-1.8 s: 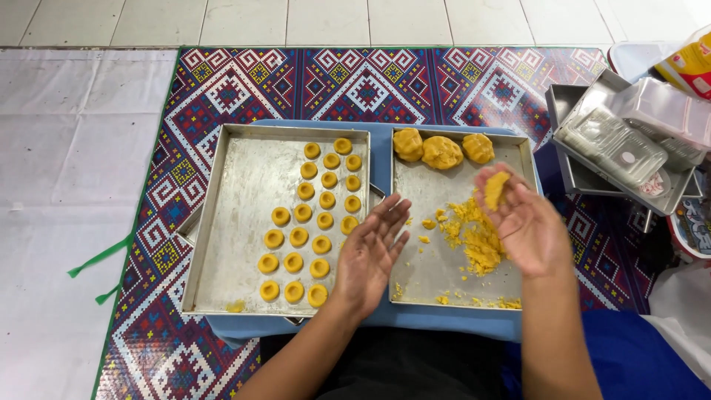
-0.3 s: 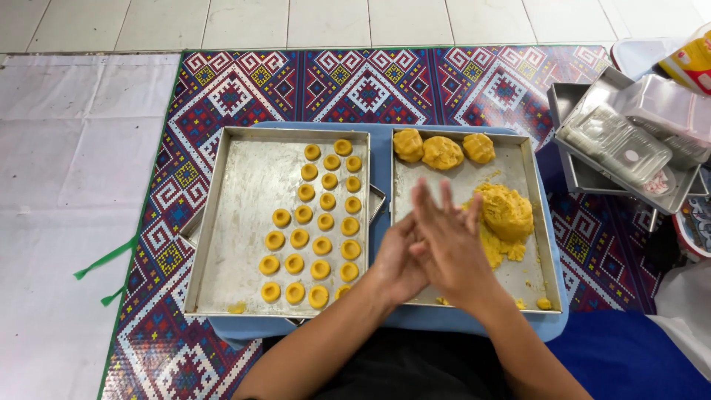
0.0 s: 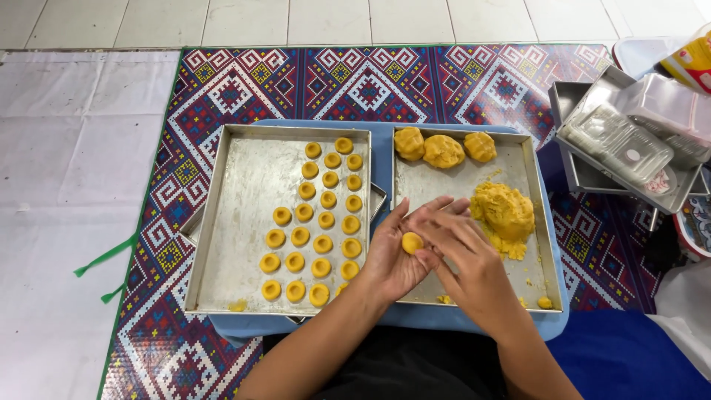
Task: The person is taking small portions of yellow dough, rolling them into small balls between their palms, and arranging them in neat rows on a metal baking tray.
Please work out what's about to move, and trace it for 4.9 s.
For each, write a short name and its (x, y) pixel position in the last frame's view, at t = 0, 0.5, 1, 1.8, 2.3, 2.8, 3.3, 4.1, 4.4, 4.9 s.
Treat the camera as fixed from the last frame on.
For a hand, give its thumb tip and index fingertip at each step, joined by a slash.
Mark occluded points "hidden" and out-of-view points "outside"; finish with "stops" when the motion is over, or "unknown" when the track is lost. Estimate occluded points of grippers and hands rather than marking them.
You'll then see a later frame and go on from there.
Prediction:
small yellow dough piece: (412, 242) (408, 242) (411, 248) (396, 245) (386, 244) (379, 242) hidden hidden hidden hidden
left hand: (410, 201)/(452, 198) (415, 204)/(439, 192) (395, 200)/(435, 194) (403, 218)/(450, 202) (386, 199)/(419, 186) (383, 202)/(403, 183) (387, 205)/(428, 194) (396, 228)/(455, 223) (415, 233)/(472, 242) (378, 214)/(440, 211)
right hand: (420, 251)/(414, 223) (433, 230)/(432, 218) (455, 200)/(454, 157) (365, 287)/(346, 202) (396, 251)/(387, 240) (513, 188)/(507, 177) (364, 259)/(364, 203) (332, 362)/(305, 281) (337, 345)/(311, 263) (350, 323)/(333, 249)

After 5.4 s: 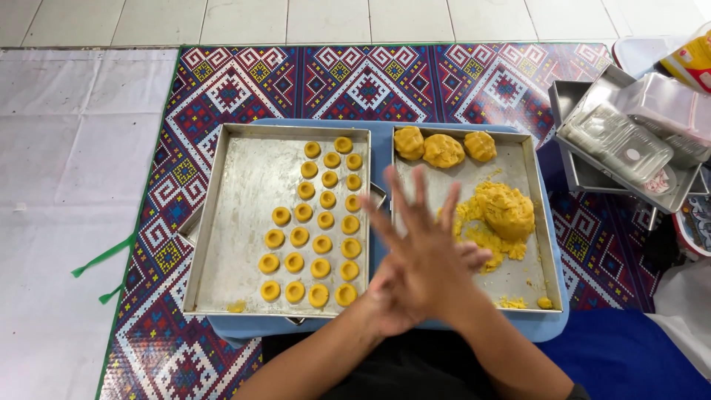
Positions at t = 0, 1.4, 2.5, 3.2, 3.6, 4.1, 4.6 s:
small yellow dough piece: hidden (387, 261) (385, 261) (292, 214) (290, 195) stops
left hand: (399, 263)/(471, 241) (378, 205)/(432, 196) (385, 202)/(432, 191) (227, 197)/(255, 163) (167, 239)/(178, 192) (202, 229)/(220, 181) (282, 216)/(305, 171)
right hand: (370, 280)/(365, 195) (402, 263)/(387, 239) (438, 263)/(399, 260) (288, 212)/(288, 204) (289, 191)/(285, 189) (351, 180)/(323, 164) (494, 221)/(496, 191)

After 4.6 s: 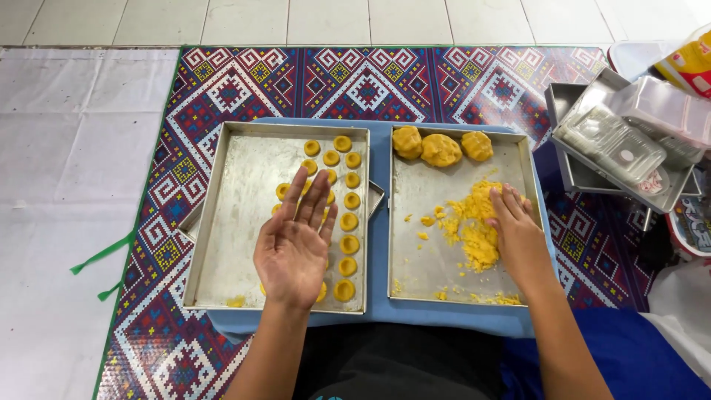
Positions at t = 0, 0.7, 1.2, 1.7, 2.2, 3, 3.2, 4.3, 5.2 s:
small yellow dough piece: hidden hidden hidden (520, 185) (497, 186) (382, 234) (382, 234) (386, 232) hidden
left hand: (279, 211)/(302, 167) (325, 219)/(350, 185) (327, 221)/(351, 190) (333, 223)/(357, 191) (336, 226)/(362, 191) (377, 196)/(411, 182) (339, 224)/(430, 190) (396, 183)/(418, 166) (380, 187)/(424, 178)
right hand: (489, 218)/(491, 189) (497, 199)/(502, 185) (503, 203)/(502, 190) (542, 175)/(519, 173) (508, 181)/(494, 166) (386, 238)/(392, 163) (322, 296)/(319, 207) (389, 236)/(383, 219) (345, 258)/(348, 210)

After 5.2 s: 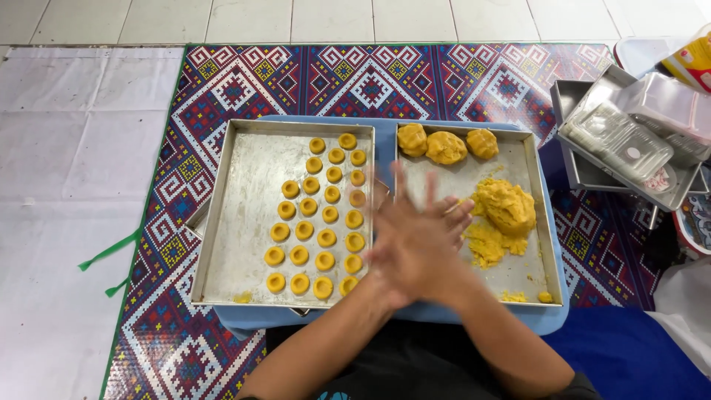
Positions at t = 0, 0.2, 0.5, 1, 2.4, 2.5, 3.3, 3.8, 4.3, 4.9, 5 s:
left hand: (388, 190)/(431, 181) (368, 194)/(426, 193) (379, 194)/(431, 190) (401, 210)/(438, 196) (396, 199)/(433, 195) (405, 194)/(455, 193) (392, 199)/(446, 193) (411, 224)/(459, 207) (397, 200)/(451, 198) (356, 285)/(362, 213) (391, 204)/(445, 196)
right hand: (353, 260)/(355, 212) (355, 263)/(337, 201) (338, 323)/(314, 241) (365, 259)/(340, 182) (403, 212)/(414, 164) (338, 301)/(329, 226) (340, 327)/(313, 252) (356, 240)/(361, 166) (330, 355)/(302, 268) (348, 303)/(336, 219) (335, 349)/(309, 263)

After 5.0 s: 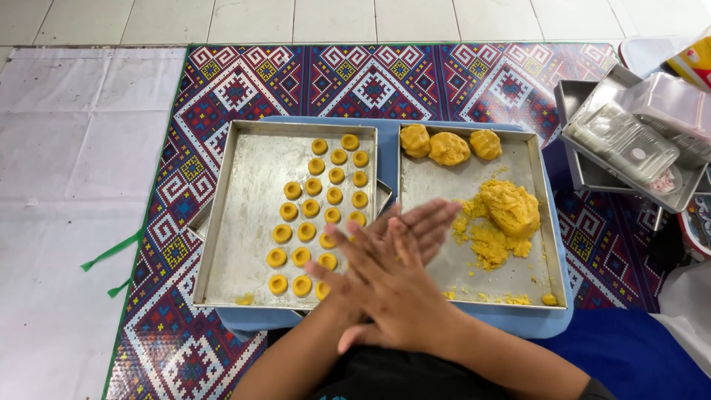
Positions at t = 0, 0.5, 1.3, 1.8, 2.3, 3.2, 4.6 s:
small yellow dough piece: hidden (383, 247) (382, 246) (385, 250) (382, 253) (314, 172) (300, 174)
left hand: (392, 206)/(445, 198) (379, 195)/(425, 186) (378, 192)/(420, 177) (382, 194)/(428, 183) (371, 196)/(416, 181) (244, 215)/(268, 182) (196, 209)/(195, 216)
right hand: (335, 353)/(309, 266) (437, 250)/(417, 200) (404, 302)/(381, 246) (447, 277)/(391, 247) (412, 245)/(396, 216) (314, 175)/(307, 167) (535, 180)/(555, 141)

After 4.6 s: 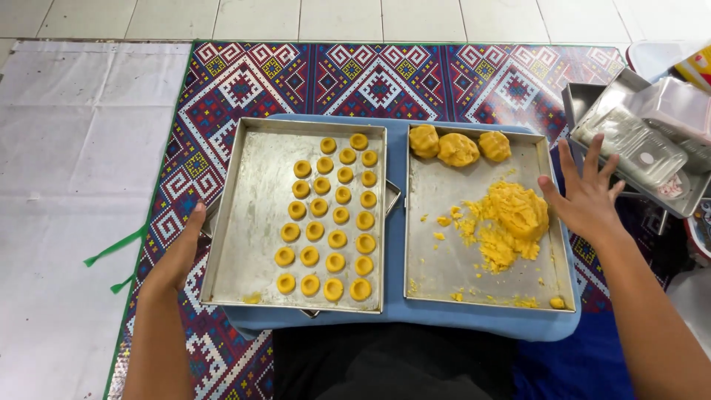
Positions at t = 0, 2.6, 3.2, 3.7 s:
metal baking tray of cookies: (299, 212) (285, 170) (314, 215) (318, 214)
metal tray of dough lumps: (483, 216) (521, 181) (506, 217) (499, 226)
blue lap table: (394, 226) (410, 192) (412, 227) (411, 234)
left hand: (202, 202)/(200, 210) (167, 189)/(151, 196) (225, 237)/(204, 231) (236, 234)/(208, 240)
right hand: (542, 178)/(563, 140) (629, 144)/(632, 144) (592, 196)/(634, 159) (572, 207)/(608, 171)

